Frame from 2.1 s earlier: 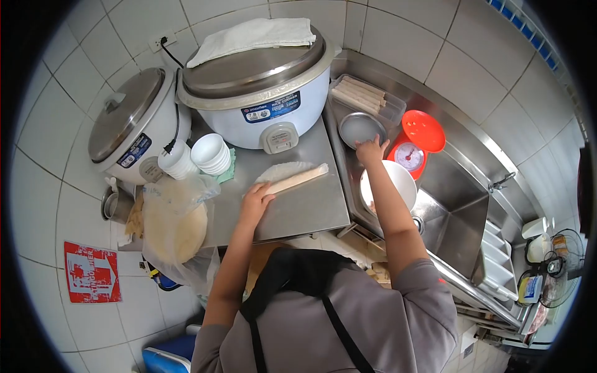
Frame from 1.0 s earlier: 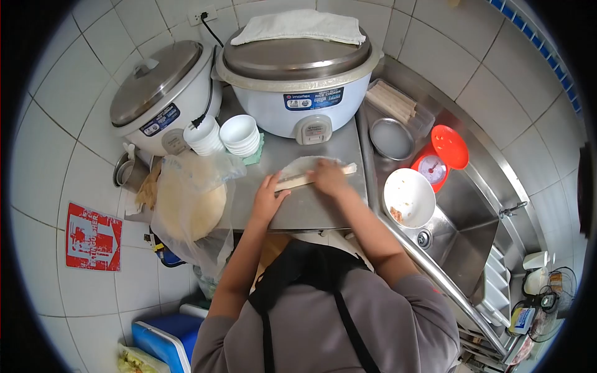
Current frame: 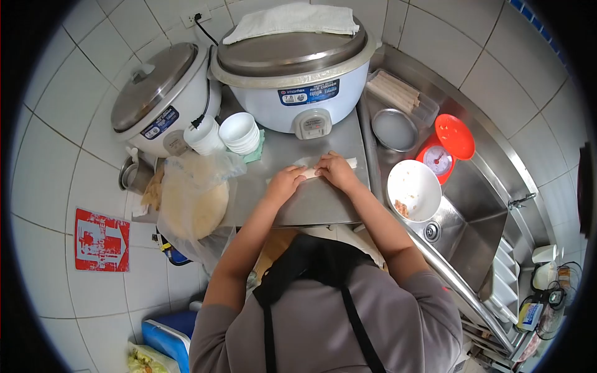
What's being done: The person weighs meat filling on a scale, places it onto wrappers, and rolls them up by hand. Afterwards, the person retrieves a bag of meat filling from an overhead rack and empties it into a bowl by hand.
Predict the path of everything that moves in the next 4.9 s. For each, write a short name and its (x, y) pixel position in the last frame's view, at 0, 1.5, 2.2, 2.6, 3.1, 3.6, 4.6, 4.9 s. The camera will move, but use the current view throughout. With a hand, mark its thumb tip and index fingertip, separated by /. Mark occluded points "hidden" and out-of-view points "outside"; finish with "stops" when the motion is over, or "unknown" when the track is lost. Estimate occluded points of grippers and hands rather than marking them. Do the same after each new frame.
rolled spring roll: (312, 172) (321, 146) (318, 188) (315, 189) (315, 184) (300, 157) (312, 189) (309, 173)
left hand: (304, 179)/(305, 169) (341, 131)/(333, 134) (345, 171)/(332, 170) (348, 173)/(339, 170) (337, 159)/(330, 158) (219, 109)/(272, 75) (318, 141)/(314, 151) (236, 117)/(251, 124)
right hand: (318, 174)/(316, 169) (335, 151)/(331, 134) (346, 164)/(331, 161) (330, 155)/(327, 153) (313, 153)/(300, 132) (305, 183)/(300, 177) (320, 165)/(320, 133) (320, 196)/(313, 178)

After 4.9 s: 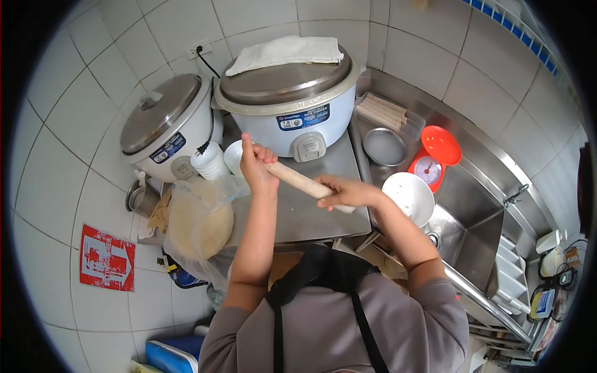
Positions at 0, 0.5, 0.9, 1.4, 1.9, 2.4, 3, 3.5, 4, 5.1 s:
rolled spring roll: (307, 186) (320, 195) (321, 169) (331, 164) (327, 195) (317, 188) (306, 180) (311, 173) (327, 198) (323, 188)
left hand: (242, 139)/(255, 146) (326, 190)/(332, 193) (338, 158)/(332, 161) (348, 152)/(344, 150) (353, 188)/(352, 184) (348, 168)/(345, 164) (289, 143)/(293, 134) (330, 163)/(319, 169) (334, 170)/(328, 175) (317, 197)/(308, 173)
right hand: (319, 205)/(311, 191) (344, 177)/(325, 167) (350, 158)/(347, 149) (336, 164)/(338, 149) (348, 173)/(337, 167) (333, 163)/(327, 158) (310, 198)/(305, 190) (326, 174)/(322, 160) (314, 193)/(319, 180) (334, 197)/(333, 173)

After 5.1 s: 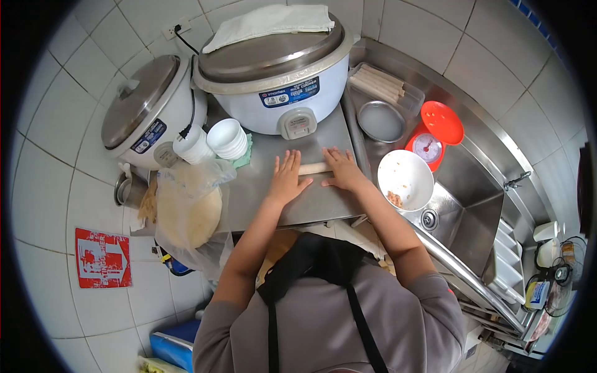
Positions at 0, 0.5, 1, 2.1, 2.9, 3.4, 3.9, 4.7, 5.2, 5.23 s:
rolled spring roll: (314, 168) (311, 167) (312, 168) (312, 162) (382, 74) (379, 75) hidden hidden hidden hidden
left hand: (308, 177)/(298, 153) (290, 181)/(287, 164) (288, 177)/(287, 167) (278, 181)/(271, 165) (288, 193)/(274, 183) (288, 195)/(277, 184) (272, 199)/(262, 187) (207, 214)/(204, 214) (193, 222)/(195, 223) (191, 219)/(194, 220)
right hand: (326, 177)/(325, 151) (351, 139)/(361, 131) (327, 164)/(335, 155) (308, 169)/(308, 159) (382, 77)/(385, 72) (376, 80)/(376, 72) (400, 44)/(403, 42) (369, 105)/(365, 99) (340, 138)/(335, 132) (329, 145)/(323, 139)

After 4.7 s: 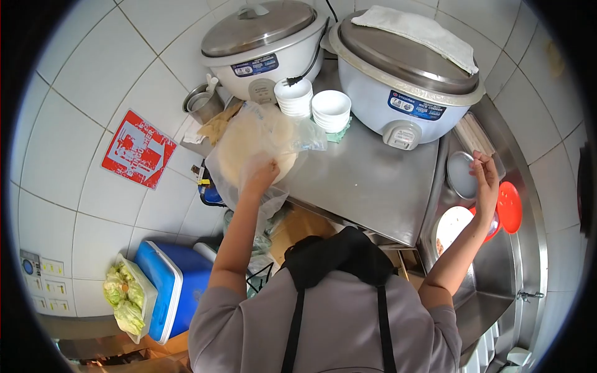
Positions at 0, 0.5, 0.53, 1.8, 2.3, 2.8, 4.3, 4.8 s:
round spring roll wrapper: (257, 151) (262, 157) (263, 157) (404, 197) (401, 194) (378, 187) (386, 189) (386, 189)
portion of meat filling: (439, 246) (439, 246) (439, 246) (439, 246) (439, 246) (439, 246) (436, 247) (484, 232)
left hand: (275, 166)/(272, 164) (267, 168)/(267, 170) (269, 164)/(269, 166) (371, 199)/(373, 195) (352, 169)/(355, 169) (343, 184)/(340, 169) (436, 242)/(435, 233) (430, 226)/(438, 213)
right hand: (477, 161)/(474, 153) (440, 173)/(438, 165) (430, 174)/(427, 165) (442, 195)/(441, 188) (391, 176)/(396, 167) (399, 206)/(405, 194) (438, 257)/(435, 248) (490, 231)/(486, 225)

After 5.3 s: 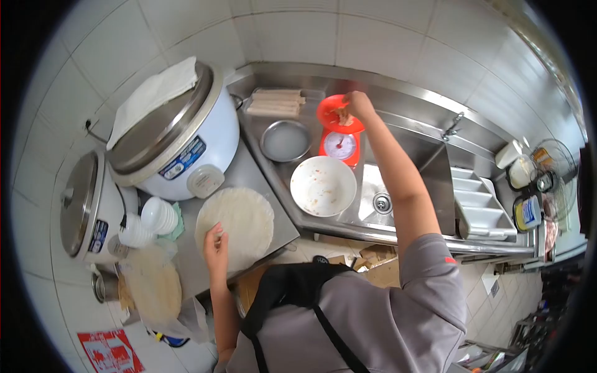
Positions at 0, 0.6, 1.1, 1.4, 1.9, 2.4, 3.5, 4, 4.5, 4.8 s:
clear bag of meat filling: hidden hidden hidden hidden hidden hidden hidden (576, 221) (524, 296) (503, 326)
left hand: (225, 235)/(220, 226) (321, 226)/(324, 212) (434, 251)/(436, 239) (448, 228)/(449, 216) (485, 192)/(484, 181) (459, 240)/(453, 235) unknown
right hand: (344, 106)/(344, 102) (377, 227)/(383, 213) (506, 292)/(508, 285) (557, 251)/(558, 245) unknown

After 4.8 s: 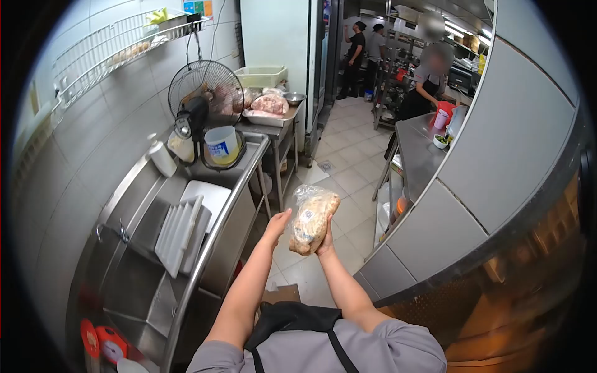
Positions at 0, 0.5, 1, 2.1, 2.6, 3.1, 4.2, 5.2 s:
clear bag of meat filling: (312, 220) (262, 248) (147, 305) (143, 310) (150, 311) (159, 304) (134, 313) (140, 307)
left hand: (289, 210)/(286, 212) (207, 228)/(217, 229) (123, 288)/(131, 287) (114, 268)/(118, 270) (128, 267)/(130, 268) (146, 267)/(147, 270) (118, 301)/(107, 302) (129, 300)/(127, 301)
right hand: (333, 215)/(313, 209) (285, 234)/(263, 230) (163, 289)/(154, 284) (140, 281)/(144, 278) (119, 269)/(133, 273) (149, 263)/(150, 267) (119, 275)/(119, 278) (117, 275)/(118, 279)

